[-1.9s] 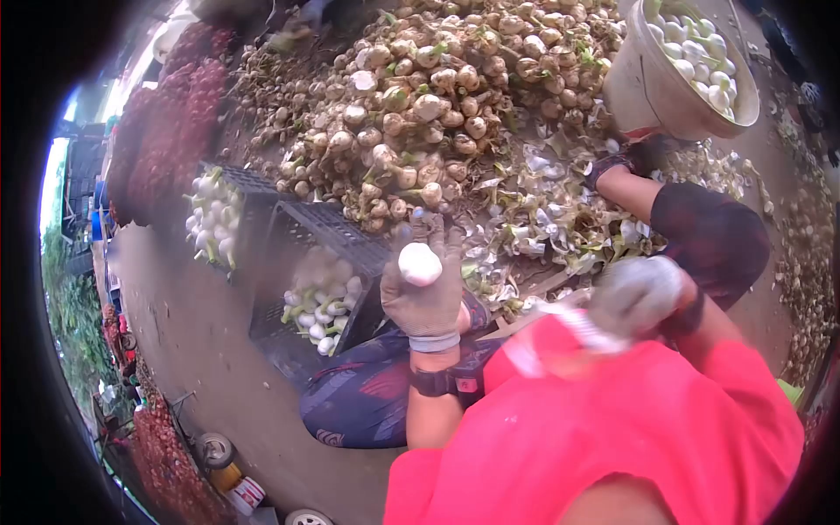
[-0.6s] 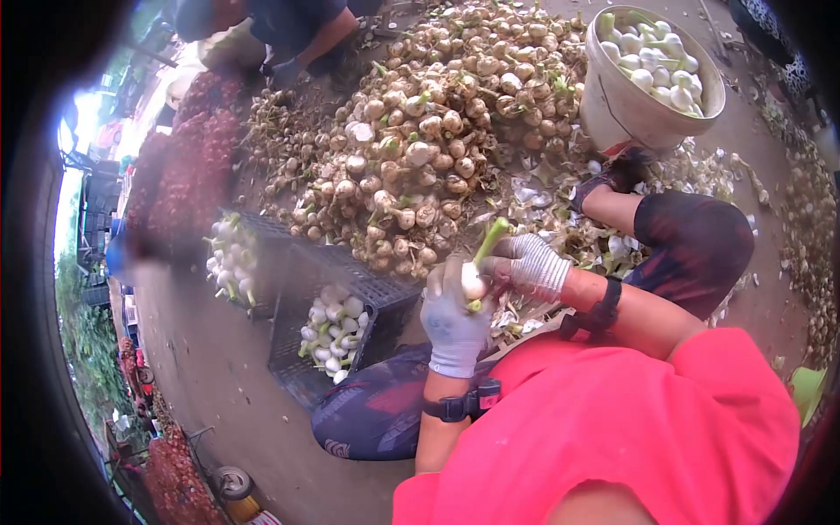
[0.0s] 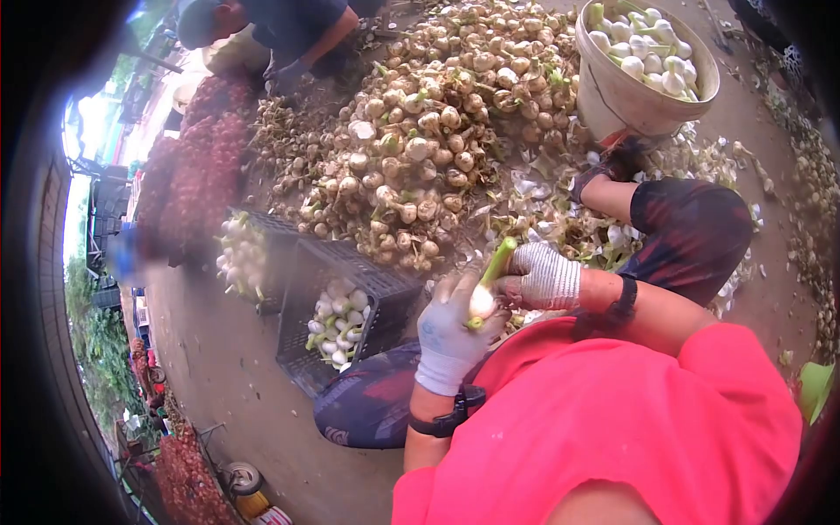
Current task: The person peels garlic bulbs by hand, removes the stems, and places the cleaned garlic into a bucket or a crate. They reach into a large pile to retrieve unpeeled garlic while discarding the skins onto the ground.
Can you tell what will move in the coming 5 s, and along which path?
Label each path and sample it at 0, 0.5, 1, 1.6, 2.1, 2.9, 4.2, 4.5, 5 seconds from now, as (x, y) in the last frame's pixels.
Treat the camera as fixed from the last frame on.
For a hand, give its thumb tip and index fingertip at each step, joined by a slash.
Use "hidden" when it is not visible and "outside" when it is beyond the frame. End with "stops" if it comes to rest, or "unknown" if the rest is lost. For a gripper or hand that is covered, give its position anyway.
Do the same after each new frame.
garlic bulb with green stem: (482, 302) (433, 312) (445, 319) (477, 282) hidden hidden hidden hidden hidden
garlic bulb with green stem: hidden hidden hidden hidden hidden (443, 218) (394, 383) (441, 359) (483, 285)
left hand: (497, 310)/(474, 269) (422, 282)/(426, 271) (429, 314)/(443, 300) (453, 245)/(467, 241) (467, 198)/(468, 169) (444, 251)/(429, 243) (428, 382)/(370, 376) (467, 353)/(417, 350) (442, 264)/(484, 254)
right hand: (494, 287)/(491, 290) (496, 285)/(491, 290) (519, 272)/(523, 264) (498, 273)/(470, 231) (673, 55)/(670, 30) (444, 232)/(450, 211) (393, 368)/(402, 369) (434, 336)/(443, 346) (513, 281)/(506, 292)

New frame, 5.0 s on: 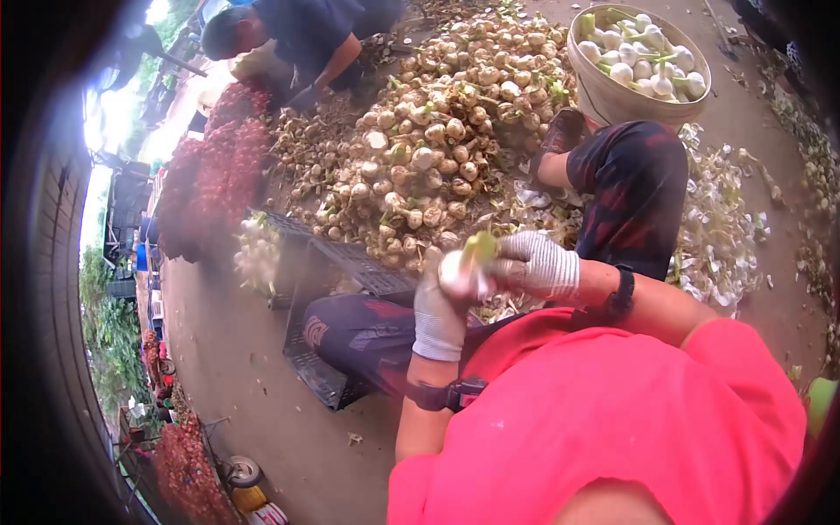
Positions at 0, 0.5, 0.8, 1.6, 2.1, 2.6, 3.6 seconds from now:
garlic bulb with green stem: (458, 273) (429, 300) (429, 288) (395, 269) (414, 253) hidden hidden
garlic bulb with green stem: hidden hidden hidden hidden hidden (469, 183) (400, 298)
left hand: (423, 253)/(462, 246) (387, 274)/(426, 259) (401, 259)/(431, 249) (375, 260)/(391, 252) (404, 233)/(416, 229) (445, 158)/(433, 140) (374, 288)/(404, 270)
right hand: (484, 270)/(480, 281) (515, 213)/(487, 220) (471, 272)/(439, 237) (452, 219)/(455, 204) (451, 220)/(460, 212) (484, 211)/(464, 171) (429, 286)/(421, 287)

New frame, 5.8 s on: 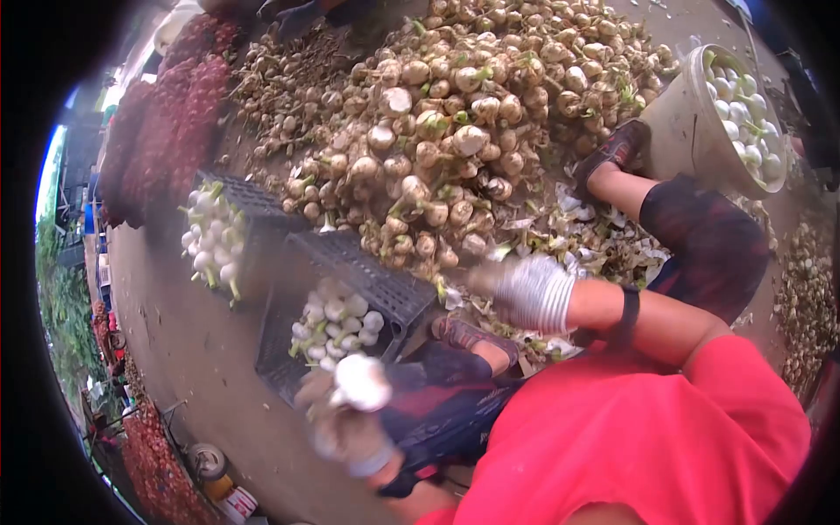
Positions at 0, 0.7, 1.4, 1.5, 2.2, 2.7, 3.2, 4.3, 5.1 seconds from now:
garlic bulb with green stem: hidden (489, 299) (534, 388) (525, 374) (523, 380) (546, 371) (450, 365) hidden hidden
garlic bulb with green stem: hidden hidden hidden hidden hidden hidden hidden (486, 152) (542, 358)
left hand: (358, 388)/(347, 376) (508, 305)/(476, 271) (521, 410)/(528, 334) (528, 385)/(509, 334) (509, 372)/(529, 345) (535, 366)/(534, 367) (403, 371)/(425, 352) (460, 272)/(441, 254) (545, 357)/(544, 333)
right hand: (497, 303)/(473, 285) (513, 296)/(504, 258) (571, 362)/(557, 367) (557, 353)/(550, 359) (567, 364)/(554, 372) (567, 342)/(564, 326) (602, 314)/(592, 273) (478, 188)/(480, 154) (559, 343)/(557, 355)

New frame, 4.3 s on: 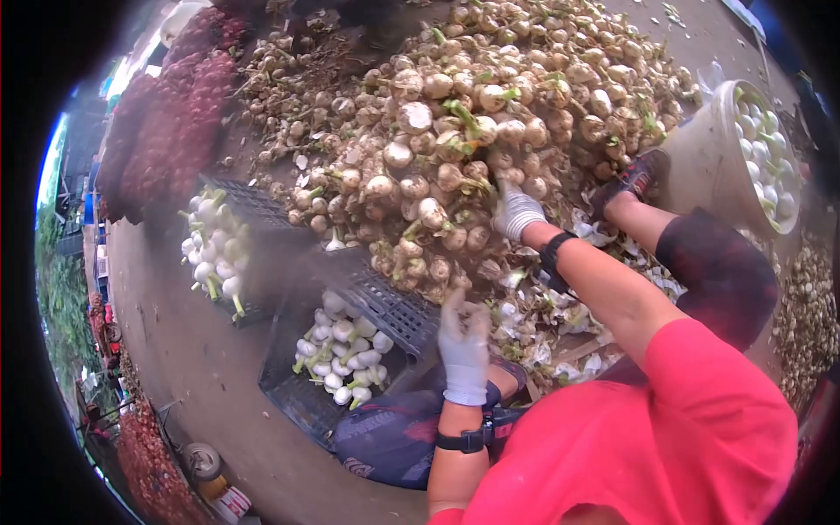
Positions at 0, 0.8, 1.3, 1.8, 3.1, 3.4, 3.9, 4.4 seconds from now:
garlic bulb with green stem: (509, 179) (565, 405) (560, 405) (566, 387) hidden (561, 292) (570, 376) (580, 432)
left hand: (485, 311)/(463, 290) (565, 400)/(572, 387) (556, 408)/(565, 386) (560, 404)/(543, 372) (548, 287)/(537, 289) (547, 317)/(545, 298) (588, 403)/(604, 395) (541, 459)/(554, 462)
right hand: (500, 216)/(502, 179) (584, 393)/(579, 402) (581, 392)/(575, 397) (599, 401)/(583, 404) (611, 297)/(605, 284) (612, 310)/(608, 293) (582, 371)/(584, 360) (605, 326)/(608, 313)

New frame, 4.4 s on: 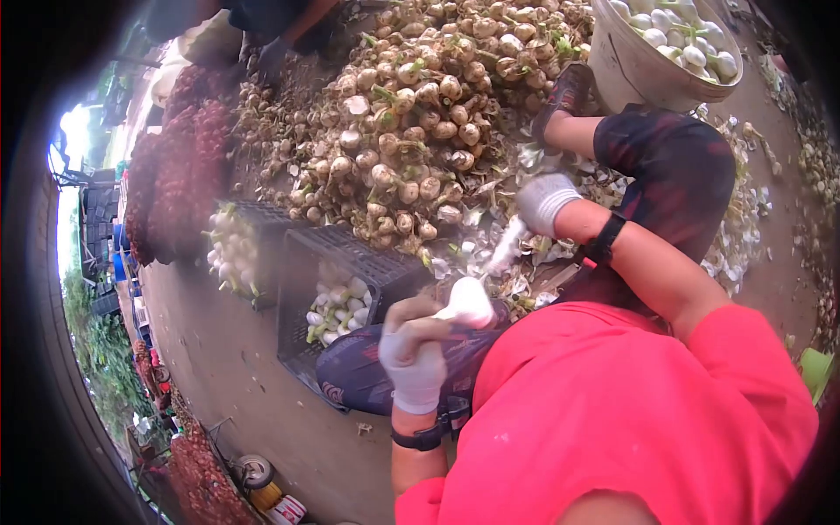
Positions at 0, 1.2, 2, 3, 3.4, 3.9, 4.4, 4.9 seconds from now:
garlic bulb with green stem: hidden (444, 242) (476, 311) (458, 261) (436, 277) (451, 272) (453, 281) (490, 326)
left hand: (434, 333)/(441, 331) (458, 243)/(426, 217) (469, 315)/(463, 257) (460, 277)/(442, 261) (416, 290)/(418, 281) (454, 290)/(456, 275) (447, 296)/(447, 290) (467, 346)/(466, 338)
right hand: (526, 221)/(532, 211) (471, 217)/(460, 201) (505, 284)/(490, 290) (490, 284)/(481, 289) (555, 219)/(545, 198) (482, 278)/(486, 266) (485, 282)/(477, 261) (502, 267)/(502, 254)

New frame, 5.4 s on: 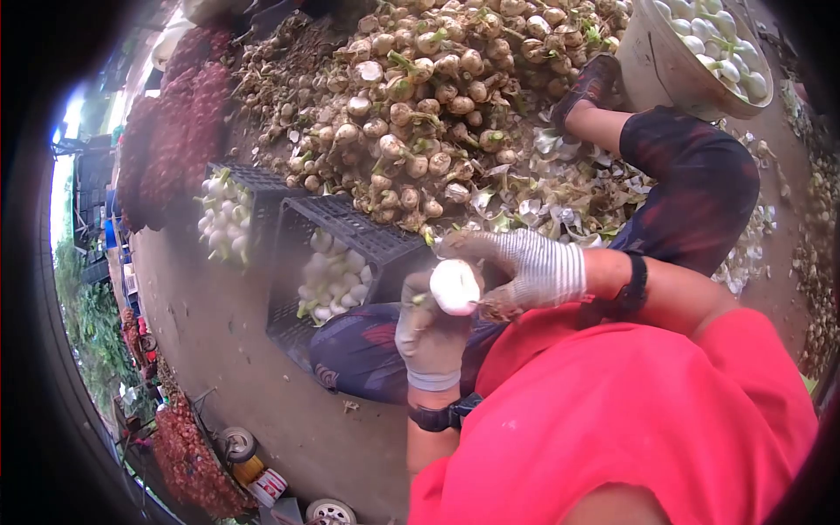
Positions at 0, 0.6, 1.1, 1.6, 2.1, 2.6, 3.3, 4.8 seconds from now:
garlic bulb with green stem: (454, 286) (463, 275) (466, 268) (475, 272) (459, 262) (445, 317) hidden hidden
left hand: (421, 308)/(428, 275) (449, 286)/(447, 273) (470, 278)/(461, 261) (471, 278)/(473, 262) (457, 268)/(449, 255) (410, 307)/(416, 294) (520, 248)/(507, 226) (425, 303)/(428, 283)
right hand: (486, 302)/(449, 256) (487, 281)/(486, 271) (494, 274)/(487, 281) (491, 263)/(486, 263) (488, 286)/(483, 258) (510, 253)/(511, 246) (496, 235)/(485, 197) (522, 304)/(514, 310)

